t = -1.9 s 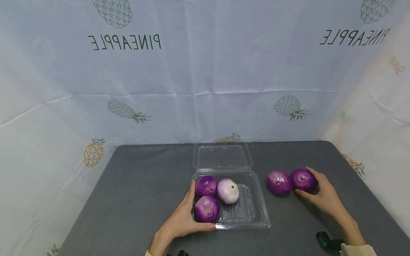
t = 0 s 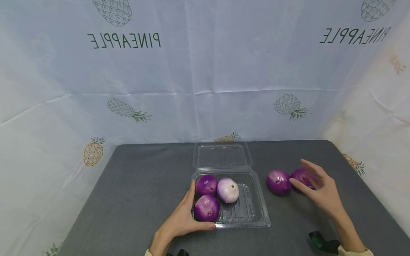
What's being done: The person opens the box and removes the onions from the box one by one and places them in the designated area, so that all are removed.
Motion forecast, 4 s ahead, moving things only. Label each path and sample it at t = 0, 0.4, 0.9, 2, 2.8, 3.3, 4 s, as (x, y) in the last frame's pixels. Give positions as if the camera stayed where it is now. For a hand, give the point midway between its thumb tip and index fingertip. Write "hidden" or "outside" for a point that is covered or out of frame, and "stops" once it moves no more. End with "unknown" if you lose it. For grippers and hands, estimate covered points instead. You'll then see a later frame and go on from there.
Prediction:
right hand: (300, 173) (282, 175) (257, 181) (229, 189) (228, 194) stops

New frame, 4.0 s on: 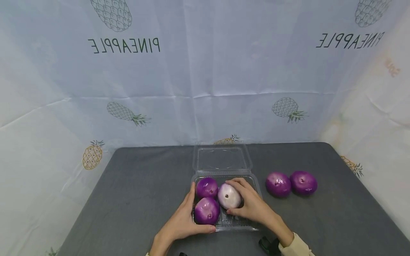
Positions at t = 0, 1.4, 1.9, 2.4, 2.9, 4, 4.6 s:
pale white-purple onion: (229, 196) (252, 187) (270, 183) (292, 175) (316, 172) (327, 180) (326, 180)
right hand: (227, 199) (250, 190) (270, 185) (293, 178) (319, 174) (330, 182) (330, 183)

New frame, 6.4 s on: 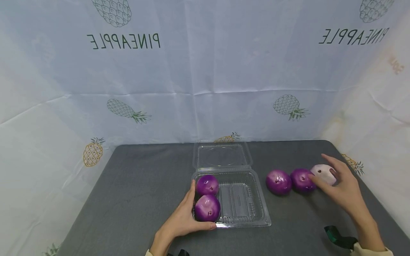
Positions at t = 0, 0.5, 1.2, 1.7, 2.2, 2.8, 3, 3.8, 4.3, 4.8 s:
purple onion: (208, 208) (208, 208) (208, 208) (208, 208) (208, 208) (208, 208) (208, 208) (213, 204) (228, 199) (228, 200)
right hand: (320, 167) (292, 170) (257, 179) (232, 193) (216, 206) (210, 211) (209, 213) (213, 208) (226, 203) (225, 204)

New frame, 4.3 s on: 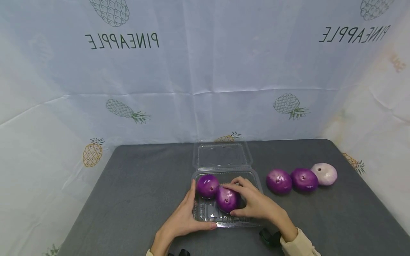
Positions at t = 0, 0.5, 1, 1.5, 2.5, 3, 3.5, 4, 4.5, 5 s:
purple onion: (228, 199) (228, 200) (228, 200) (229, 199) (250, 188) (267, 190) (287, 196) (299, 199) (304, 204) (303, 206)
right hand: (226, 203) (225, 204) (225, 204) (225, 203) (249, 192) (265, 193) (286, 200) (298, 204) (303, 207) (301, 208)

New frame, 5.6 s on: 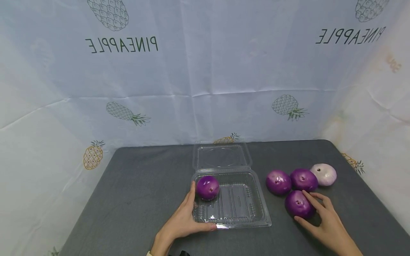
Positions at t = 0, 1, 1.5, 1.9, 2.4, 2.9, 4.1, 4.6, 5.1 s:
right hand: (300, 208) (298, 201) (284, 194) (269, 190) (242, 188) (226, 185) (208, 194) (206, 198) (205, 200)

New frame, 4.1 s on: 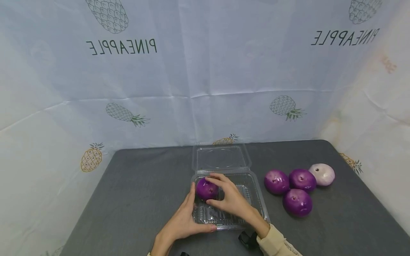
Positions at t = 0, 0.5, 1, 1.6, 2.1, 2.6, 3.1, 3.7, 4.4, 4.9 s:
purple onion: (207, 189) (206, 192) (206, 193) (207, 195) (216, 190) (225, 187) (239, 185) (270, 184) (309, 185) (331, 190)
right hand: (205, 193) (204, 196) (202, 198) (203, 197) (210, 193) (221, 190) (235, 187) (265, 186) (306, 187) (329, 190)

